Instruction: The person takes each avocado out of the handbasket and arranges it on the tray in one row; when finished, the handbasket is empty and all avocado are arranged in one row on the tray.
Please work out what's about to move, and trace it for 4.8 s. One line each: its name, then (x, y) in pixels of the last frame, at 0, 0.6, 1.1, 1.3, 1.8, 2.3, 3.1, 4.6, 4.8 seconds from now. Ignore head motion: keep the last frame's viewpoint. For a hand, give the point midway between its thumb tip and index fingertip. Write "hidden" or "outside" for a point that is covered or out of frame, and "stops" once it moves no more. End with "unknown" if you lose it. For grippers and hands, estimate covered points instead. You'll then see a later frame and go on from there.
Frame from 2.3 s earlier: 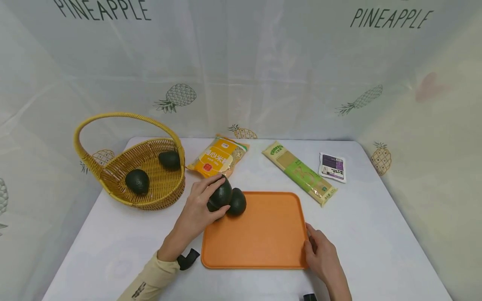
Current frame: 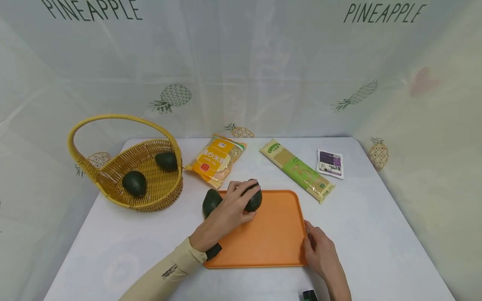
left hand: (259, 202) (261, 202) (263, 202) (263, 204) (265, 207) (266, 208) (269, 206) (265, 207) (260, 203)

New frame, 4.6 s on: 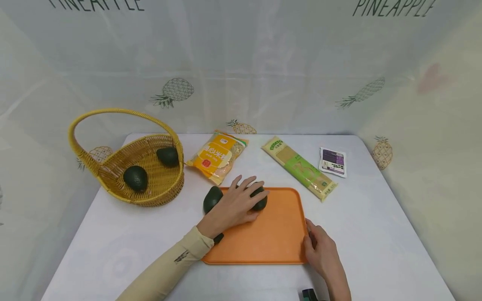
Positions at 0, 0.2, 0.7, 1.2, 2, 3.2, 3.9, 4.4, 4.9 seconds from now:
left hand: (266, 205) (261, 201) (223, 191) (202, 182) (161, 173) (138, 177) (143, 178) (146, 184) (148, 183)

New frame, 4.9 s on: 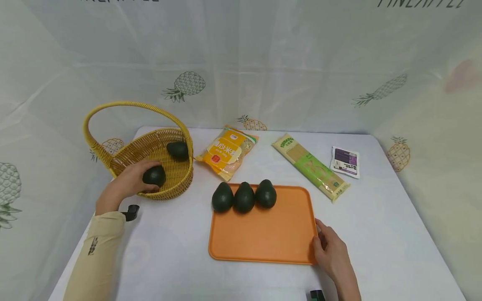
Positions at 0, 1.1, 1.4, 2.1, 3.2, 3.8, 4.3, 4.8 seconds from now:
dark green avocado: (154, 176) (155, 171) (157, 170) (170, 172) (195, 174) (208, 177) (219, 177) (231, 179)
left hand: (158, 177) (161, 176) (163, 176) (175, 180) (201, 182) (213, 184) (224, 185) (235, 186)

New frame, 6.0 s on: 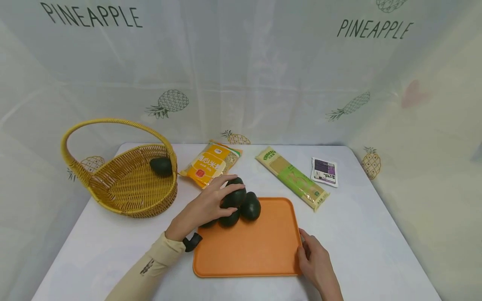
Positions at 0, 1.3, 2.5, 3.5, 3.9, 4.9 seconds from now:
dark green avocado: (234, 192) (250, 192) (271, 191) (279, 204) (275, 206) (272, 205)
left hand: (241, 200) (258, 200) (280, 200) (286, 214) (283, 213) (283, 217)

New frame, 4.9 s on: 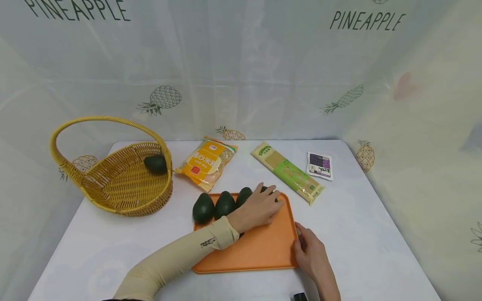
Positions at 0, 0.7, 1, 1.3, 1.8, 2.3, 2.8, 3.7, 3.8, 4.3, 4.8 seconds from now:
left hand: (279, 212) (282, 212) (282, 202) (272, 196) (232, 179) (162, 157) (149, 156) (161, 163) stops

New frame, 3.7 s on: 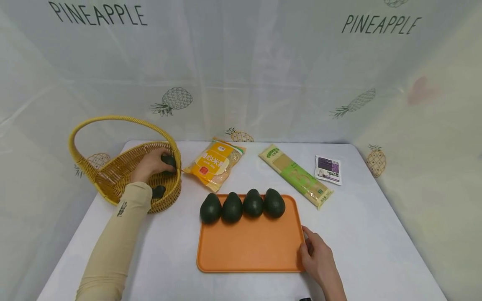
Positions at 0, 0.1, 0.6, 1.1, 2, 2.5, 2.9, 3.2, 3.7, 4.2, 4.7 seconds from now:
dark green avocado: (166, 161) (166, 161) (167, 162) (166, 160) (163, 157) (159, 161) (159, 167) (163, 172) (171, 176) (187, 179) (204, 181)
left hand: (170, 162) (170, 163) (170, 164) (171, 161) (167, 155) (164, 159) (164, 167) (168, 173) (176, 178) (192, 181) (211, 183)

